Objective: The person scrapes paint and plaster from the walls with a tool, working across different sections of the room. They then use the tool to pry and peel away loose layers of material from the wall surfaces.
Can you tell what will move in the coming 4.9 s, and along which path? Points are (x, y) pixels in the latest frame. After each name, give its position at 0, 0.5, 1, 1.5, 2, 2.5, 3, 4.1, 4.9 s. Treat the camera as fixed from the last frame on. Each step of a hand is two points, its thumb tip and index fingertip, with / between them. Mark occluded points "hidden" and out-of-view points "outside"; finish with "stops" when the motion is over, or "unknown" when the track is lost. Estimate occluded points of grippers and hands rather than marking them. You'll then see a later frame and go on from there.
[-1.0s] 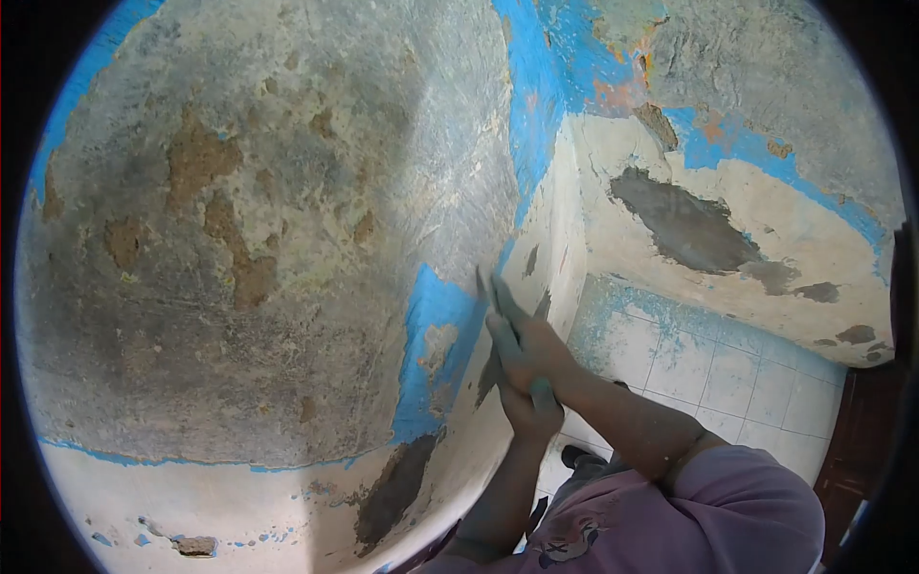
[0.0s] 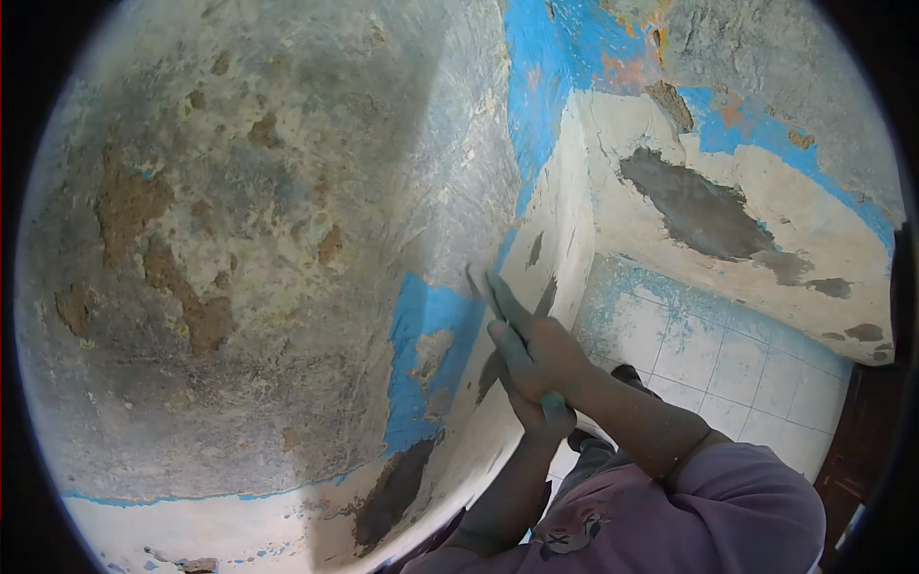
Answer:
green-handled metal scraper: (505, 321) (506, 301) (511, 308) (501, 338) (500, 322) (535, 227) (540, 193) (535, 190) (531, 179)
left hand: (553, 393)/(532, 345) (558, 379)/(536, 342) (565, 375)/(524, 332) (573, 387)/(531, 336) (570, 382)/(533, 328) (602, 269)/(533, 229) (600, 244)/(544, 208) (599, 239)/(546, 194) (621, 235)/(538, 189)
right hand: (497, 333)/(501, 274) (502, 311)/(504, 258) (506, 314)/(507, 263) (499, 349)/(494, 282) (498, 336)/(491, 269) (527, 208)/(518, 188) (538, 180)/(525, 168) (526, 167)/(515, 173) (520, 162)/(517, 175)

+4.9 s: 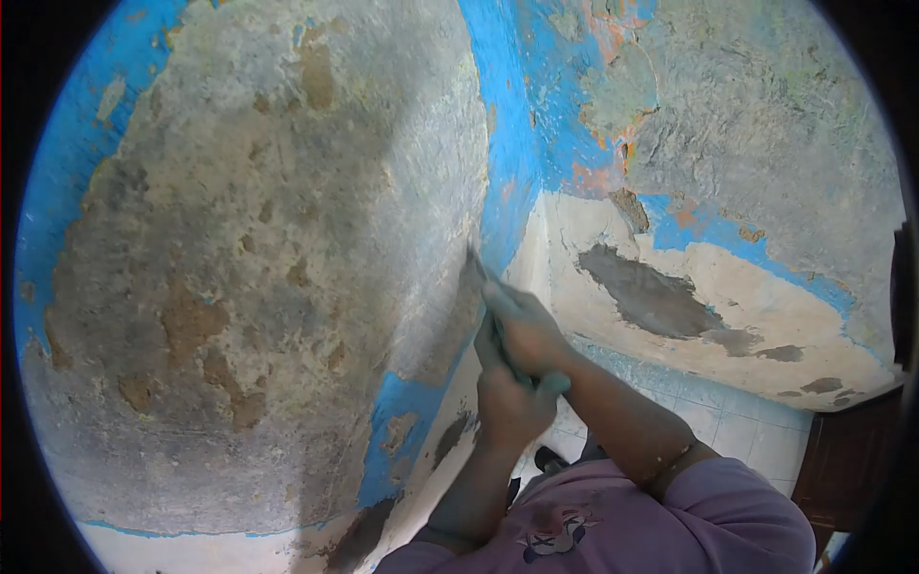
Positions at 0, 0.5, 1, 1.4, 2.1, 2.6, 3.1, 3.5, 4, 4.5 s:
green-handled metal scraper: (492, 297) (494, 300) (495, 290) (487, 296) (489, 281) (488, 281) (489, 249) (500, 318) (491, 304) (512, 264)
left hand: (557, 355)/(497, 306) (549, 350)/(497, 308) (553, 343)/(496, 306) (543, 348)/(497, 302) (546, 339)/(494, 299) (543, 328)/(491, 286) (505, 288)/(479, 253) (506, 363)/(496, 338) (509, 339)/(485, 324) (533, 299)/(502, 287)
right hand: (485, 282)/(482, 285) (489, 281)/(485, 277) (489, 279)/(485, 269) (484, 267)/(485, 251) (483, 270)/(482, 258) (485, 267)/(486, 253) (490, 228)/(491, 221) (530, 346)/(506, 303) (484, 326)/(471, 320) (494, 295)/(493, 278)

